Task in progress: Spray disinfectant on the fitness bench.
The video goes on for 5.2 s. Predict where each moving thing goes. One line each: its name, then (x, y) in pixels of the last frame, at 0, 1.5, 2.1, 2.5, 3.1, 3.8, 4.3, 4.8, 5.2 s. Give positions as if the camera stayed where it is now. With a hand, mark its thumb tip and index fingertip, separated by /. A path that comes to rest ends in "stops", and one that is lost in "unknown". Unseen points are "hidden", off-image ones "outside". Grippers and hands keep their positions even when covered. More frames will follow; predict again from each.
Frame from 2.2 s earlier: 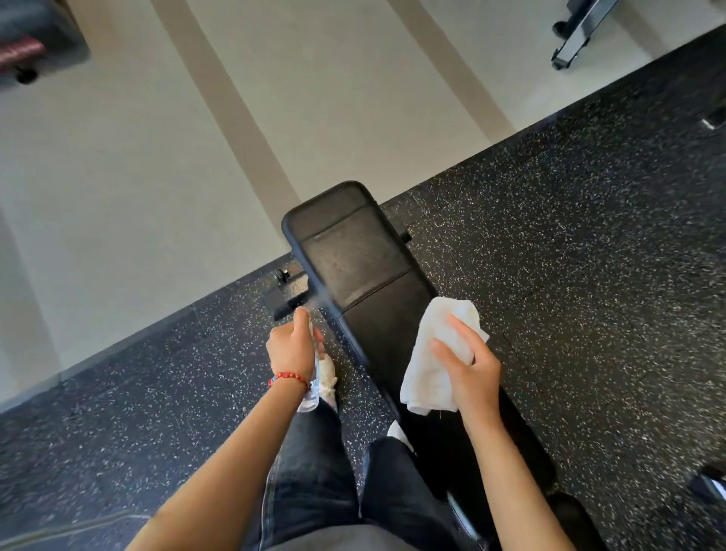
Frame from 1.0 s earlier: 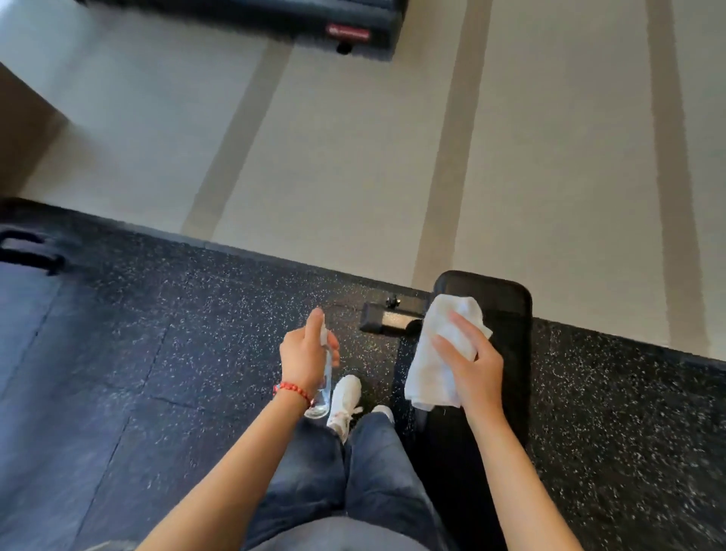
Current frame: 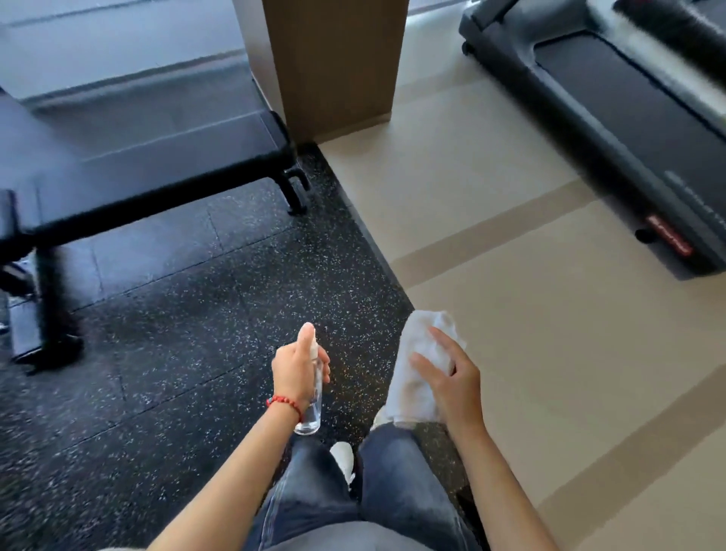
small clear spray bottle: (315, 385) (204, 93) (205, 85) (162, 89) (55, 121) outside outside outside outside
folded white towel: (421, 366) (267, 65) (254, 38) (208, 41) (105, 64) (13, 69) outside outside outside
left hand: (307, 324)/(328, 364) (185, 68)/(208, 84) (177, 68)/(201, 78) (133, 73)/(160, 82) (27, 107)/(58, 114) outside outside outside outside
right hand: (411, 356)/(425, 326) (259, 61)/(264, 47) (246, 36)/(248, 24) (201, 44)/(199, 27) (97, 66)/(97, 50) (9, 76)/outside outside outside outside

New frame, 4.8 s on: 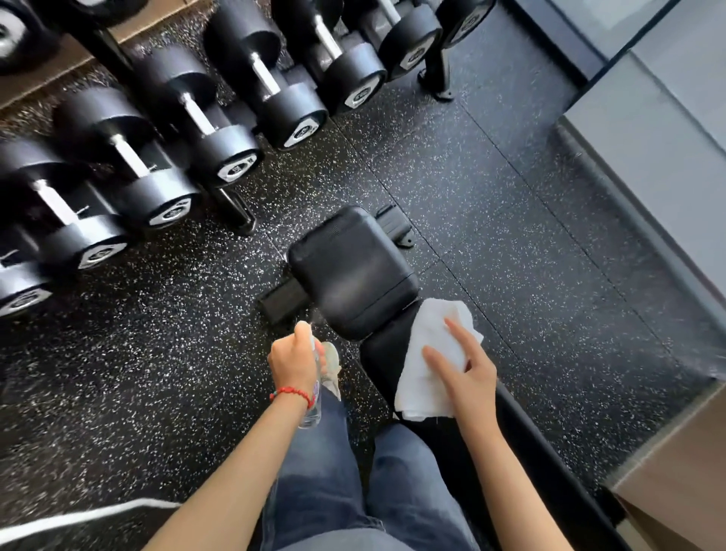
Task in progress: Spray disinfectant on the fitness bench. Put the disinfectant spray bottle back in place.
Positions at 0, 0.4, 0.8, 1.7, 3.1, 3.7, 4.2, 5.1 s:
small clear spray bottle: (315, 382) (258, 352) (218, 396) outside outside outside outside outside
folded white towel: (434, 359) (371, 315) (318, 327) outside outside outside outside outside
left hand: (304, 324)/(327, 349) (239, 296)/(268, 327) (171, 348)/(220, 366) outside outside outside outside outside
right hand: (422, 351)/(441, 322) (360, 308)/(374, 273) (303, 324)/(304, 283) outside outside outside outside outside

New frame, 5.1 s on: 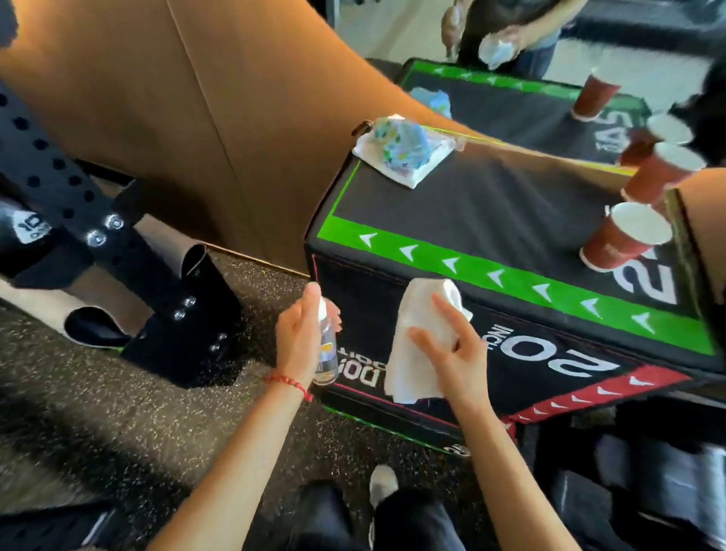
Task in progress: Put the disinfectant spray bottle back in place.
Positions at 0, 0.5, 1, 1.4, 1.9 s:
small clear spray bottle: (326, 342) (406, 215) (413, 195) (416, 198) (413, 204)
folded white towel: (423, 339) (475, 241) (461, 243) stops
left hand: (311, 282)/(338, 319) (395, 160)/(416, 199) (409, 149)/(423, 187) (416, 157)/(429, 189) (405, 187)/(404, 176)
right hand: (411, 330)/(432, 297) (463, 231)/(480, 201) (448, 233)/(465, 205) (451, 239)/(471, 221) (465, 254)/(481, 229)

